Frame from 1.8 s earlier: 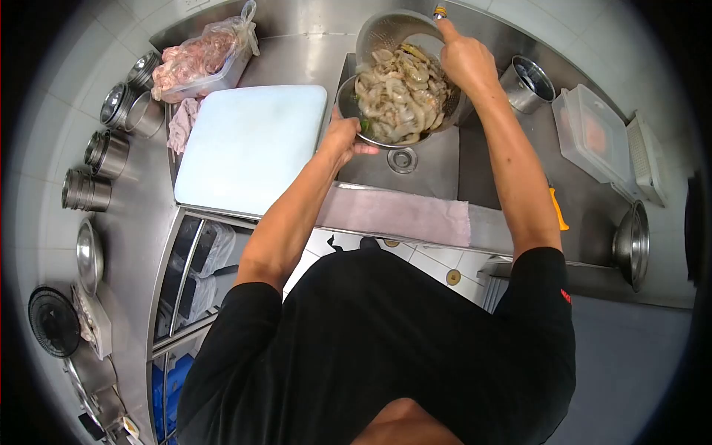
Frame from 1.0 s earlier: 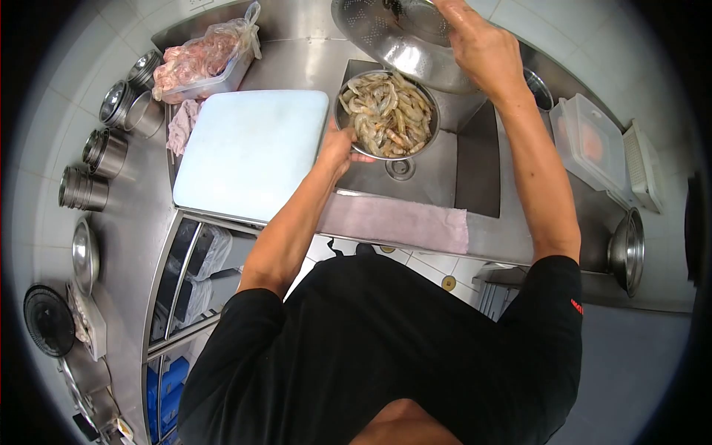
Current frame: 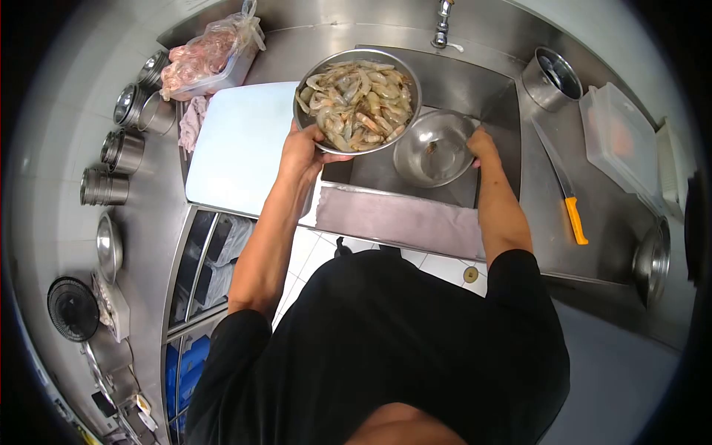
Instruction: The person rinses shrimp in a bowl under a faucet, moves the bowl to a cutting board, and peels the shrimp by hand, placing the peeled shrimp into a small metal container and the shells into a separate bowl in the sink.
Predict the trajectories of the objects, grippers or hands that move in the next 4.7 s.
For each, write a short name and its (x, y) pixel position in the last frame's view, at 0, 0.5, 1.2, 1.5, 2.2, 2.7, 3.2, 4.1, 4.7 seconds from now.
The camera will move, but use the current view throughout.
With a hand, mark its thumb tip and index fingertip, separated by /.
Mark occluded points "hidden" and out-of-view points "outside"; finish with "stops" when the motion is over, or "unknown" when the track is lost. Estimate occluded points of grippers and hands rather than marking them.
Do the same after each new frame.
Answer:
perforated steel colander: (435, 148) (444, 132) (423, 144) (407, 151) stops
steel bowl of shrimp: (357, 102) (332, 109) (301, 121) (295, 126) (371, 99) (430, 87) (434, 89) (330, 99) (285, 123)
left hand: (323, 134)/(317, 108) (302, 146)/(291, 116) (284, 163)/(266, 143) (283, 167)/(267, 150) (345, 129)/(332, 106) (409, 102)/(399, 78) (410, 102)/(401, 79) (309, 134)/(294, 114) (272, 161)/(256, 144)
right hand: (475, 140)/(480, 133) (483, 120)/(482, 108) (449, 135)/(453, 122) (452, 92)/(463, 85) (412, 60)/(409, 38) (428, 94)/(427, 66) (423, 109)/(422, 82) (457, 65)/(456, 50) (403, 104)/(400, 103)

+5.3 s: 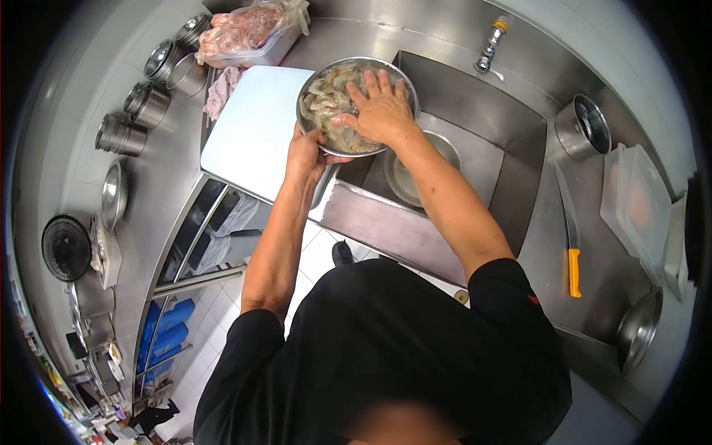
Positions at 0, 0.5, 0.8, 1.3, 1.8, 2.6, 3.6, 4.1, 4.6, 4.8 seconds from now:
steel bowl of shrimp: (357, 107) (382, 109) (380, 109) (321, 111) (292, 116) (286, 117) stops
small round steel container: (161, 60) (161, 60) (161, 60) (161, 60) (161, 60) hidden hidden hidden hidden (138, 81)
left hand: (325, 138)/(316, 110) (346, 135)/(339, 104) (345, 137)/(335, 106) (294, 145)/(285, 122) (269, 145)/(265, 132) (273, 366)/(279, 367) (248, 339)/(254, 339) (227, 325)/(232, 328) stops
right hand: (336, 118)/(353, 82) (357, 119)/(377, 79) (356, 117)/(374, 82) (450, 186)/(458, 169) (469, 177)/(474, 165) (400, 130)/(426, 99) (153, 99)/(149, 91) (147, 96)/(149, 86) (151, 83)/(148, 79) (135, 92)/(136, 81)

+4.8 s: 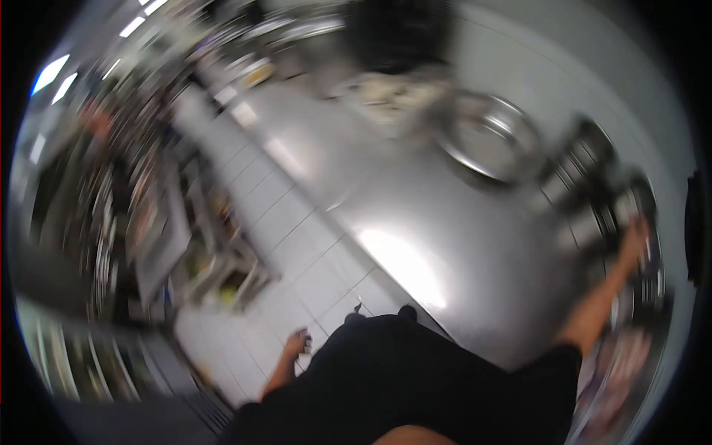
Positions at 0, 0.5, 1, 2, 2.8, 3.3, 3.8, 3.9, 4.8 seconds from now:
small round steel container: (634, 206) (585, 265) outside outside stops
left hand: (307, 332)/(306, 327) (303, 302)/(306, 298) (314, 310)/(321, 305) (305, 377)/(310, 368) (256, 413)/(258, 407) (166, 390)/(160, 382) (102, 404)/(103, 385) (206, 444)/(221, 427) (342, 425)/(346, 413)
right hand: (628, 219)/(638, 216) (561, 312)/(572, 311) outside outside outside/(506, 442) outside outside outside outside

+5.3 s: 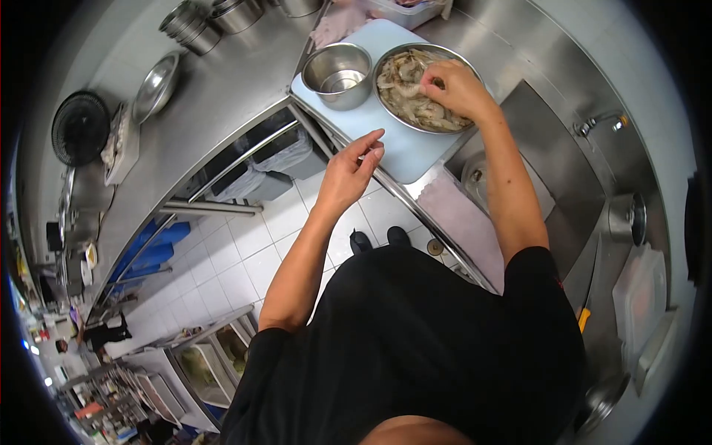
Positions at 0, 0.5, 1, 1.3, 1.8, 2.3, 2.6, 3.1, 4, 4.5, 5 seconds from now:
steel bowl of shrimp: (428, 88) (429, 88) (427, 91) (423, 97) (414, 108) stops
raw shrimp: hidden hidden hidden hidden hidden (465, 104) (485, 131) (306, 235) hidden hidden (268, 345)
left hand: (380, 152)/(378, 133) (401, 147)/(400, 115) (420, 139)/(403, 124) (417, 148)/(398, 134) (409, 150)/(392, 130) (469, 104)/(466, 106) (497, 118)/(493, 122) (306, 225)/(305, 222) unknown
right hand: (426, 87)/(429, 83) (448, 103)/(443, 94) (462, 95)/(463, 91) (458, 99)/(458, 92) (452, 100)/(449, 95) (474, 107)/(470, 101) (514, 134)/(511, 128) (513, 156)/(507, 135) (303, 247)/(302, 237) (287, 182)/(283, 172) (287, 165)/(288, 163)

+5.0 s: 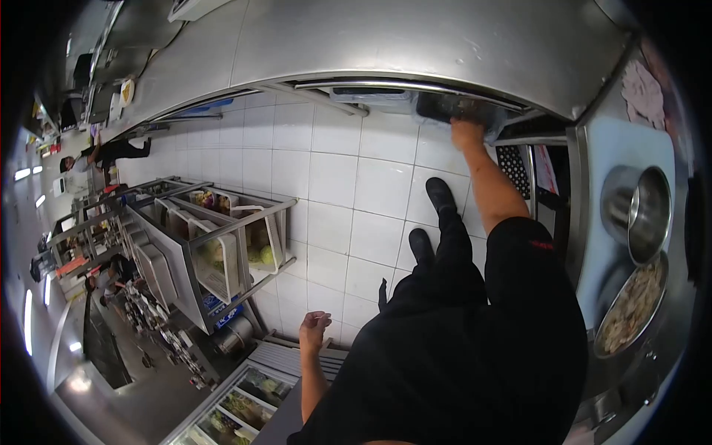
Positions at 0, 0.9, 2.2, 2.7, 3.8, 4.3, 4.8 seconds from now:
perforated steel colander: (585, 310) (585, 310) (585, 310) (585, 310) (585, 310) (585, 310) (575, 287)
gray lined trash bin: (456, 111) (485, 183) stops
raw shrimp: (322, 319) (558, 395) (642, 365) (673, 302) (653, 356) (652, 355) (635, 321)
left hand: (326, 317)/(323, 315) (558, 395)/(563, 376) (643, 372)/(645, 359) (674, 314)/(675, 290) (651, 368)/(660, 345) (657, 361)/(661, 348) (636, 328)/(641, 311)
right hand: (455, 126)/(455, 120) (555, 407)/(565, 401) (638, 368)/(638, 362) (637, 389)/(642, 379) (646, 361)/(648, 350) (636, 374)/(642, 365) (578, 317)/(581, 318)

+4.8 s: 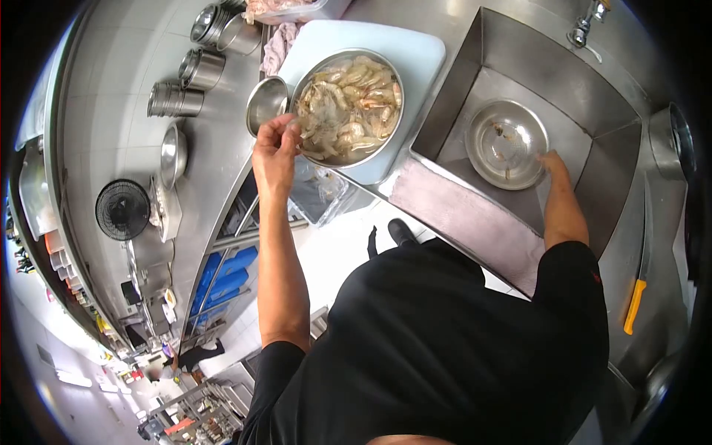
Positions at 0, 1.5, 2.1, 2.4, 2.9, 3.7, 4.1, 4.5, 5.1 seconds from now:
perforated steel colander: (507, 144) (465, 178) stops
raw shrimp: (296, 125) (326, 117) (312, 107) (316, 113) (266, 106) hidden hidden hidden hidden
raw shrimp: hidden hidden hidden hidden hidden (303, 104) (311, 106) (317, 106) (338, 104)
left hand: (296, 124)/(293, 118) (316, 124)/(321, 113) (315, 127)/(309, 97) (315, 125)/(319, 119) (266, 107)/(275, 105) (311, 128)/(311, 111) (307, 116)/(304, 101) (313, 105)/(318, 95) (332, 110)/(334, 101)
right hand: (533, 153)/(546, 148) (332, 112)/(328, 108) (313, 114)/(319, 104) (324, 115)/(331, 113) (333, 118)/(341, 112) (333, 131)/(312, 99) (318, 115)/(316, 96) (370, 91)/(367, 81) (360, 109)/(354, 88)

